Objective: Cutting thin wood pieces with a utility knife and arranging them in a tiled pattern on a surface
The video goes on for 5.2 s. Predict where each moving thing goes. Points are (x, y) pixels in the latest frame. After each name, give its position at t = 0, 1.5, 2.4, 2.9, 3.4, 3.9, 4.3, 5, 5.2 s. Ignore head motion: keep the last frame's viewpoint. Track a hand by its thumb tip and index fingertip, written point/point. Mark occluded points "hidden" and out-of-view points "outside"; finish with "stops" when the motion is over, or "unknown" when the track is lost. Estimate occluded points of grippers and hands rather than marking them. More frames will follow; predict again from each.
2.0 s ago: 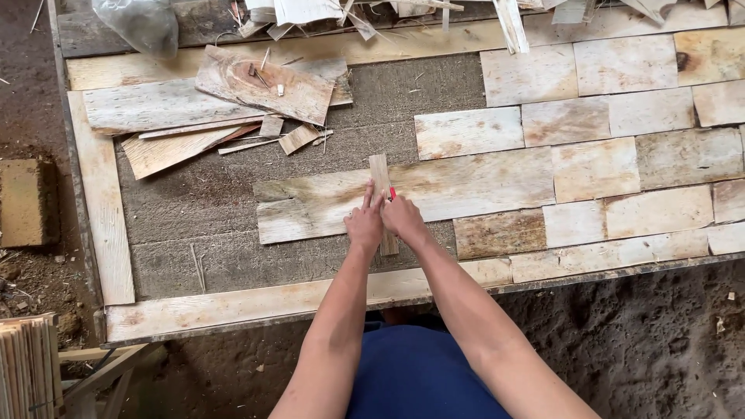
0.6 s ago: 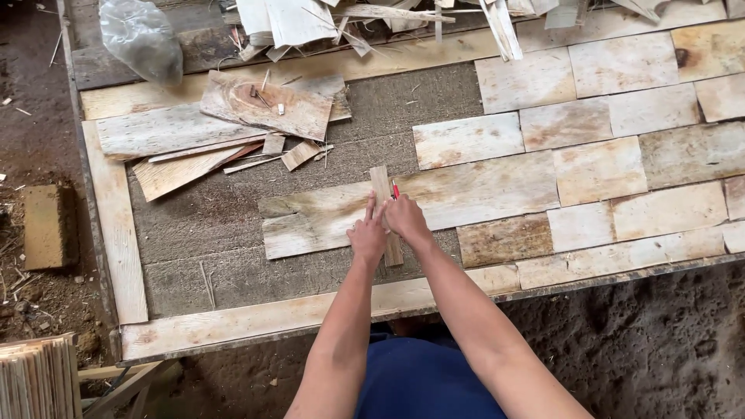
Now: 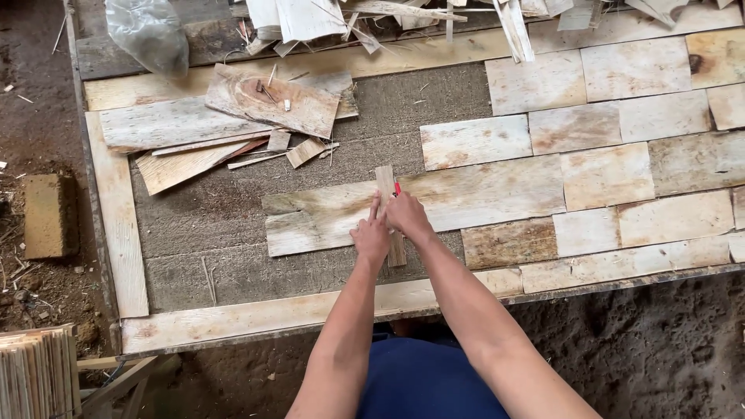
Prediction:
red utility knife: (397, 189) (426, 273) (405, 276) (386, 268) (386, 266) (386, 266) (401, 267) stops
narrow wooden straightedge strip: (390, 213) (390, 217) (391, 214) (346, 149) (311, 124) stops
long tan veneer piece: (483, 192) (483, 192) (483, 192) (483, 192) (483, 192) (483, 192) (480, 194) (453, 203) (470, 198)
shorter gray-streaked veneer piece with split end: (322, 218) (322, 218) (322, 218) (322, 218) (322, 218) (322, 218) (308, 219) (315, 238) (298, 226)
left hand: (391, 232)/(390, 206) (399, 231)/(380, 211) (392, 245)/(375, 223) (342, 189)/(328, 171) (381, 211)/(375, 183) (380, 188)/(375, 184) (378, 188)/(372, 188) (366, 199)/(361, 199) (363, 212)/(356, 212)
right hand: (387, 203)/(393, 212) (416, 281)/(421, 288) (421, 293)/(414, 276) (405, 275)/(396, 263) (404, 274)/(395, 262) (398, 276)/(396, 259) (408, 234)/(409, 235) (405, 208)/(408, 177) (414, 208)/(416, 196)

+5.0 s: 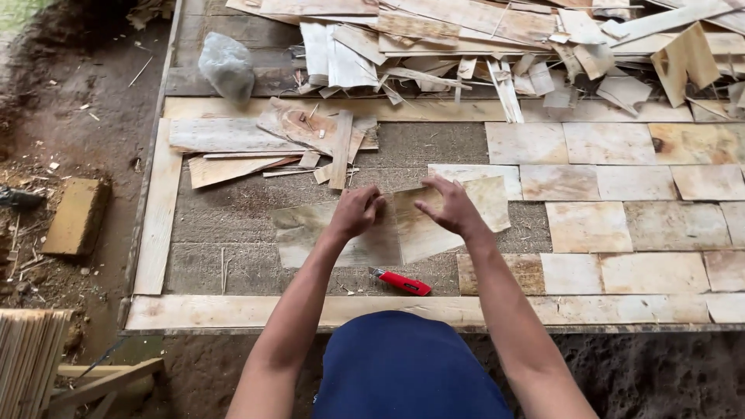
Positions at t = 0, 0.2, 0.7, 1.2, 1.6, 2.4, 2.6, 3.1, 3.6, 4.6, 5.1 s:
long tan veneer piece: (454, 215) (468, 210) (482, 182) (463, 178) (486, 177) (441, 198) (423, 186) (406, 226) (436, 228) (475, 225) (476, 227)
shorter gray-streaked veneer piece with split end: (332, 234) (319, 220) (299, 225) (313, 202) (289, 190) (287, 132) stops
left hand: (382, 200)/(378, 200) (378, 206)/(373, 205) (346, 216)/(355, 209) (349, 201)/(363, 172) (338, 194)/(358, 174) (372, 202)/(370, 197) (354, 191)/(351, 195) (345, 208)/(340, 205) (369, 227)/(353, 206) (416, 234)/(398, 219) (418, 239)/(401, 222)
right hand: (414, 205)/(418, 183) (421, 208)/(424, 199) (413, 205)/(417, 209) (440, 186)/(423, 176) (450, 187)/(436, 180) (401, 228)/(388, 214) (398, 234)/(395, 214) (487, 227)/(499, 223) (516, 237)/(521, 232) (556, 226)/(554, 218) (557, 228)/(556, 224)

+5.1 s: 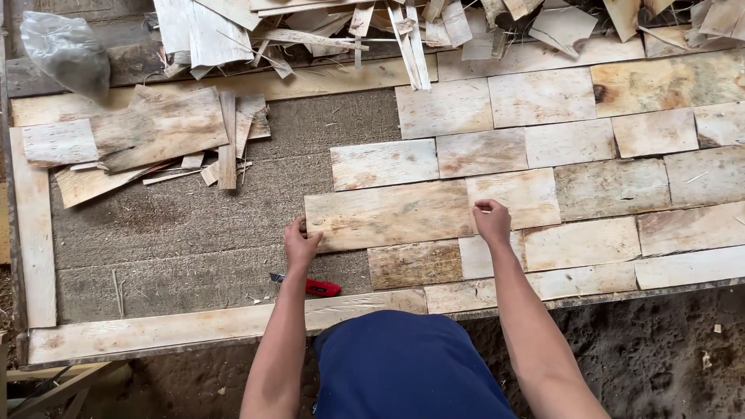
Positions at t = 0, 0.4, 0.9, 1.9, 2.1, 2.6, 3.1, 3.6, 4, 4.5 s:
shorter gray-streaked veneer piece with split end: (160, 128) (160, 128) (160, 128) (160, 128) (160, 128) (155, 127) (122, 96) (190, 141) (200, 185) (194, 209)
left hand: (324, 236)/(305, 219) (321, 238)/(305, 218) (321, 237)/(305, 218) (203, 202)/(196, 185) (159, 176)/(169, 142) (160, 145)/(178, 117) (114, 95)/(120, 81) (152, 167)/(147, 162) (174, 215)/(167, 213) (173, 241)/(167, 240)
right hand: (474, 209)/(474, 203) (473, 218)/(473, 212) (470, 218)/(472, 212) (371, 218)/(372, 214) (355, 216)/(356, 218) (332, 211)/(334, 211) (275, 197)/(282, 194) (232, 198)/(245, 178) (252, 219)/(261, 211) (244, 231)/(247, 230)

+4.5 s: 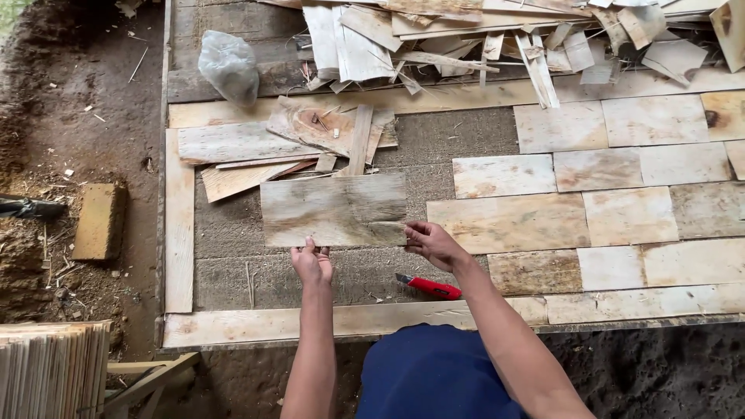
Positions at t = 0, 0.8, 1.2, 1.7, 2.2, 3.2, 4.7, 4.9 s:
red utility knife: (432, 287) (415, 284) (415, 270) (427, 253) (405, 238) (382, 230) (388, 243) (395, 247)
shorter gray-streaked veneer piece with split end: (334, 209) (313, 246) (310, 249) (311, 246) stops
left hand: (306, 240)/(298, 239) (302, 271)/(293, 285) (359, 264)/(350, 237) (364, 248)/(372, 230) (365, 245)/(370, 228) (370, 244)/(368, 226) stops
right hand: (404, 229)/(401, 229) (422, 293)/(423, 279) (403, 267)/(408, 260) (416, 250)/(414, 250) (388, 239)/(395, 244) (374, 238)/(385, 241) (384, 255)/(394, 256) (385, 258)/(398, 258)

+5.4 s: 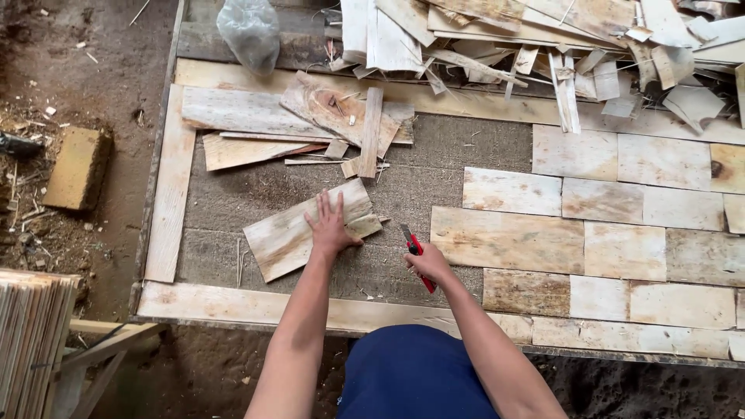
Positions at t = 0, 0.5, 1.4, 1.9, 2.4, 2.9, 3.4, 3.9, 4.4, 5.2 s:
red utility knife: (418, 257) (430, 245) (416, 254) (392, 243) (390, 243) (392, 248) (399, 249) (390, 241) stops
shorter gray-streaked veneer piece with split end: (311, 229) (329, 227) (318, 242) stops
left hand: (362, 246)/(341, 194) (375, 254)/(360, 193) (367, 263)/(355, 211) stops
right hand: (406, 258)/(407, 260) (414, 232)/(417, 243) (402, 253)/(406, 261) (384, 256)/(394, 257) (380, 254)/(392, 256) (384, 261)/(395, 264) (390, 260)/(400, 265) (380, 253)/(393, 258) stops

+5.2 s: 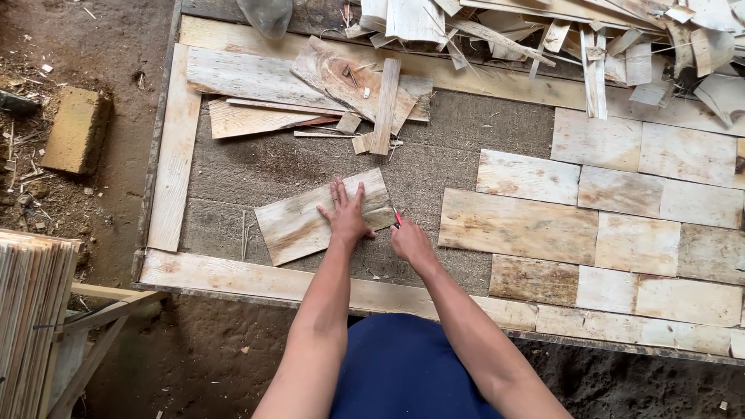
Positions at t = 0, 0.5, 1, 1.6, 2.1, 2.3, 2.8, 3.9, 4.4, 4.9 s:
red utility knife: (398, 220) (399, 220) (399, 222) (410, 232) (413, 215) (409, 216) (435, 231) (575, 253) (594, 234) (588, 209)
shorter gray-streaked veneer piece with split end: (324, 216) (324, 216) (324, 216) (324, 216) (325, 218) (326, 217) (360, 221) (489, 207) (518, 189) (508, 185)
left hand: (374, 239)/(362, 185) (374, 239)/(361, 184) (375, 238)/(361, 184) (374, 237)/(361, 183) (373, 241)/(354, 185) (371, 244)/(353, 187) (397, 255)/(388, 192) (417, 208)/(409, 190) (437, 163)/(441, 151) (435, 100)/(431, 77)
right hand: (389, 231)/(401, 236) (389, 231)/(400, 237) (390, 236)/(400, 239) (397, 245)/(408, 247) (399, 228)/(407, 224) (400, 228)/(406, 225) (417, 224)/(424, 227) (560, 240)/(564, 236) (579, 224)/(581, 220) (574, 202)/(573, 197)

